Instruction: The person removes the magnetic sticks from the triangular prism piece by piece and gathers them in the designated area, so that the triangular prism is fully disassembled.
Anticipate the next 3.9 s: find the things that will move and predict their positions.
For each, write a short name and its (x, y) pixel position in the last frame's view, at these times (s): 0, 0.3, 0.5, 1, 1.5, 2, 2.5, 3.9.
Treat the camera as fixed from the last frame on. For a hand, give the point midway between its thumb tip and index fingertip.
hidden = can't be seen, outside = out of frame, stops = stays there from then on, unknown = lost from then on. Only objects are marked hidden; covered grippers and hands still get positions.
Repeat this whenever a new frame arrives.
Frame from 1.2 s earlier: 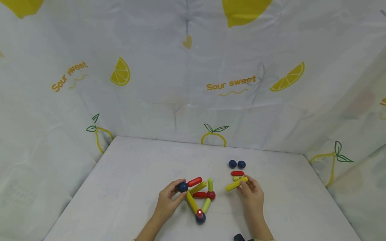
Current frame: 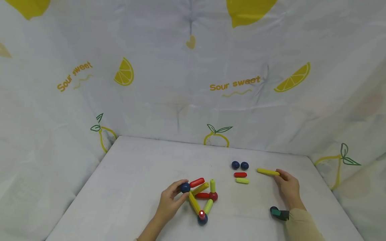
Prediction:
short light green stick: (212, 186) (212, 186) (212, 186) (212, 186) (212, 186) (212, 185) (216, 182) (243, 187)
right hand: (283, 173) (284, 175) (285, 173) (260, 165) (218, 185) (217, 187) (219, 184) (250, 187)

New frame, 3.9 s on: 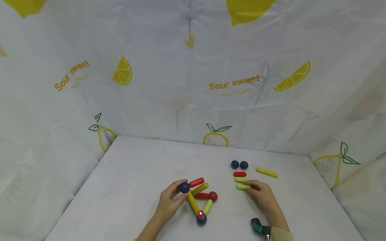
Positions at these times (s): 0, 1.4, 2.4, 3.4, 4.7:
long yellow stick: (200, 188) (200, 188) (205, 187) (231, 179) (267, 179)
right hand: (250, 187) (212, 187) (214, 185) (242, 179) (284, 182)

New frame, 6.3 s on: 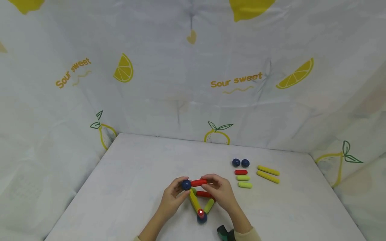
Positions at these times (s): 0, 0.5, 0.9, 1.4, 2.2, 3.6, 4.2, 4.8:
short red stick: (199, 183) (201, 185) (201, 189) (224, 183) (249, 190) stops
dark blue ball: (186, 185) (188, 186) (189, 187) (183, 184) (183, 184) (191, 180) (192, 178) (208, 178)
short light green stick: hidden hidden hidden hidden hidden (196, 187) (196, 185) (208, 189)
long yellow stick: (195, 200) (197, 202) (198, 204) (193, 198) (192, 198) (192, 197) (192, 195) (198, 190)
short red stick: (201, 214) (203, 214) (205, 216) (200, 211) (198, 212) (190, 213) (188, 209) (186, 195)
left hand: (194, 186) (196, 187) (197, 189) (191, 185) (190, 185) (192, 180) (197, 203) (202, 194)
right hand: (205, 182) (206, 186) (207, 191) (232, 183) (257, 189) (261, 187) (266, 184) (220, 180)

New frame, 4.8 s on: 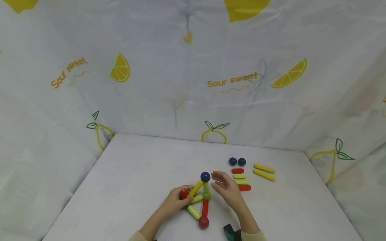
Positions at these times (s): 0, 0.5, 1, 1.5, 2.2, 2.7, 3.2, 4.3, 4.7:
dark blue ball: (205, 177) (205, 177) (205, 177) (213, 175) (216, 173) (225, 164) stops
right hand: (217, 179) (208, 178) (211, 177) (216, 176) (220, 175) (229, 165) (228, 162) stops

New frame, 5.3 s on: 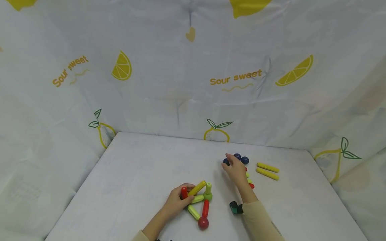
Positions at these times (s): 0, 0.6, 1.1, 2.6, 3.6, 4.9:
short light green stick: (208, 188) (208, 188) (208, 188) (213, 184) (239, 187) (249, 194)
right hand: (229, 160) (213, 187) (211, 189) (217, 184) (242, 188) (258, 190)

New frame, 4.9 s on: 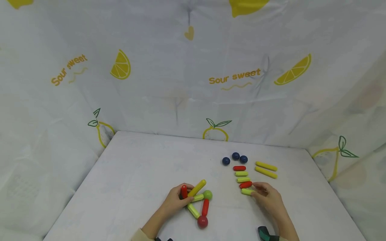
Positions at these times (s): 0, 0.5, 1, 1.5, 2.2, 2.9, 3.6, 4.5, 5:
long yellow stick: (197, 188) (197, 188) (197, 190) (200, 190) (235, 180) (267, 179) stops
short red stick: (184, 191) (184, 192) (185, 192) (186, 187) (186, 183) (187, 181) (190, 182) (196, 180) (201, 181)
left hand: (199, 194) (200, 194) (199, 195) (196, 195) (192, 189) (193, 187) (195, 191) stops
right hand: (257, 188) (231, 185) (205, 185) (209, 187) (246, 177) (278, 179) (281, 182) (209, 180) (205, 179)

